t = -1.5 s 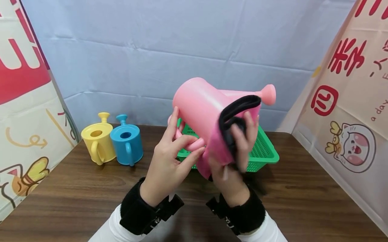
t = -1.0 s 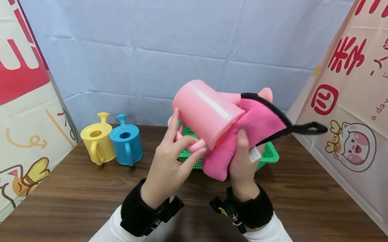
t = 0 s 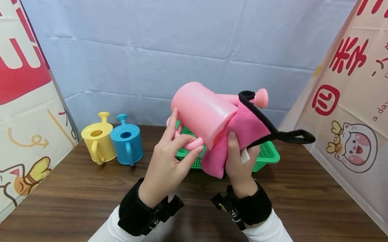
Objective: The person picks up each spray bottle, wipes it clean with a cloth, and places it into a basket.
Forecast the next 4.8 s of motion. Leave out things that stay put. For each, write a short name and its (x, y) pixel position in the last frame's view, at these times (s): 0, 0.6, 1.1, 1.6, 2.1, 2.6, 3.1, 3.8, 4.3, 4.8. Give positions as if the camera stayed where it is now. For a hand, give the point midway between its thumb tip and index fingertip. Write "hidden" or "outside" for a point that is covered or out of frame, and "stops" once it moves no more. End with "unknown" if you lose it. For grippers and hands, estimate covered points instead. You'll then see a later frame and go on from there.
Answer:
pink watering can: (203, 113) (202, 114) (203, 112) (194, 109) (210, 131) (214, 136) (209, 133) (206, 128) (211, 130) (201, 133)
pink cloth with black trim: (239, 132) (230, 133) (237, 133) (222, 132) (235, 143) (238, 142) (233, 143) (237, 140) (238, 142) (217, 140)
left hand: (205, 148) (206, 149) (204, 149) (201, 145) (205, 158) (207, 160) (204, 158) (202, 154) (207, 156) (210, 162)
right hand: (242, 119) (228, 135) (238, 123) (222, 128) (235, 122) (234, 123) (230, 124) (234, 123) (234, 124) (216, 135)

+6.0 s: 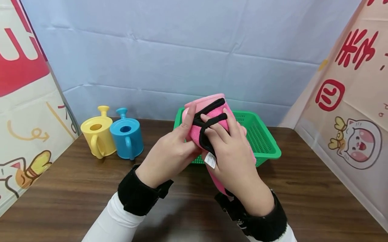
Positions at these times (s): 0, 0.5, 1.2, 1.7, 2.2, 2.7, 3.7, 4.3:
pink watering can: (202, 106) (199, 101) (217, 147) (201, 131) (220, 139) (206, 110) (199, 103) (201, 110)
pink cloth with black trim: (212, 132) (213, 130) (240, 146) (217, 139) (258, 139) (246, 137) (241, 131) (240, 133)
left hand: (210, 146) (201, 136) (214, 167) (207, 155) (212, 164) (205, 143) (179, 126) (184, 129)
right hand: (210, 140) (204, 135) (234, 121) (213, 131) (254, 121) (242, 123) (237, 117) (243, 114)

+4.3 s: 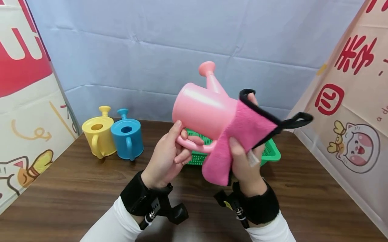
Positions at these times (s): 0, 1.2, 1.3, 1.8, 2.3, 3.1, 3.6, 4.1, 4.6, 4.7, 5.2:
pink watering can: (204, 112) (210, 114) (216, 119) (212, 113) (206, 110) (221, 119) (198, 105) (226, 108) (257, 125) (260, 130) (253, 137)
pink cloth with black trim: (243, 134) (250, 137) (259, 135) (250, 134) (237, 136) (267, 133) (229, 140) (292, 132) (316, 131) (319, 131) (314, 127)
left hand: (187, 130) (189, 133) (191, 136) (192, 133) (189, 132) (192, 136) (184, 130) (226, 132) (247, 143) (250, 145) (248, 151)
right hand: (246, 116) (251, 123) (260, 124) (248, 126) (244, 118) (266, 120) (232, 126) (302, 113) (329, 110) (332, 110) (325, 108)

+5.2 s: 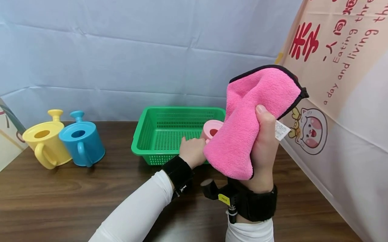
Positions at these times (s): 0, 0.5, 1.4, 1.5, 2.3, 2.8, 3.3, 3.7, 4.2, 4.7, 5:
pink watering can: (213, 132) (208, 133) hidden hidden hidden (142, 145) stops
pink cloth with black trim: (252, 120) (246, 121) (210, 128) (208, 128) (179, 132) (164, 134) (169, 134) (130, 143) (174, 133) (153, 142) (177, 133)
blue watering can: (82, 143) (82, 143) (82, 143) (78, 141) (94, 99) (146, 116) (142, 119) (135, 112) (146, 123) (141, 119) (148, 123)
left hand: (211, 146) (208, 149) (87, 141) (87, 142) (96, 123) (146, 143) (140, 147) (138, 155) (138, 162) stops
right hand: (260, 100) (255, 101) (216, 107) (213, 107) (184, 116) (170, 110) (169, 120) (130, 135) (174, 117) (157, 122) (178, 118)

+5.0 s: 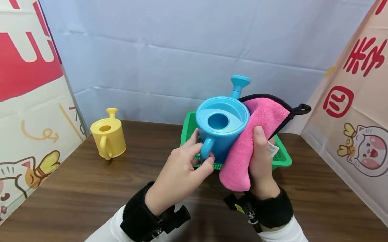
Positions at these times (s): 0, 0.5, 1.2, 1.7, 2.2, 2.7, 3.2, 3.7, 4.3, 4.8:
pink cloth with black trim: (253, 138) (233, 142) (227, 139) (245, 136) (224, 139) (244, 137) (242, 136) (231, 140) (246, 137) (230, 140)
blue watering can: (222, 126) (214, 122) (210, 118) (216, 123) (208, 117) (215, 122) (215, 122) (212, 119) (218, 124) (213, 120)
left hand: (213, 161) (209, 157) (211, 153) (212, 154) (212, 150) (210, 156) (214, 156) (215, 155) (208, 157) (213, 154)
right hand: (255, 124) (237, 125) (232, 120) (243, 121) (229, 122) (243, 122) (240, 123) (236, 122) (246, 122) (234, 123)

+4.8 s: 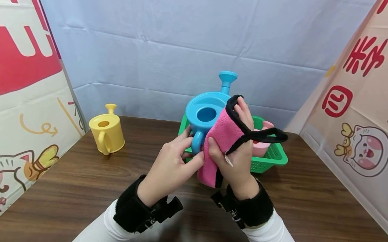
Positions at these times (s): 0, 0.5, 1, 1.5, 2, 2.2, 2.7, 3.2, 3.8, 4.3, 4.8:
pink cloth with black trim: (224, 138) (244, 134) (214, 137) (232, 135) (224, 137) (219, 137) (237, 139) (221, 137) (218, 138) (219, 138) (244, 137)
blue watering can: (208, 118) (213, 121) (201, 108) (204, 110) (205, 111) (203, 110) (206, 112) (200, 109) (201, 109) (204, 116) (213, 128)
left hand: (208, 152) (201, 149) (198, 128) (198, 141) (199, 143) (199, 144) (190, 148) (195, 133) (197, 139) (201, 147) (202, 159)
right hand: (228, 122) (245, 121) (218, 123) (230, 122) (227, 121) (223, 123) (238, 128) (223, 122) (223, 121) (227, 121) (241, 121)

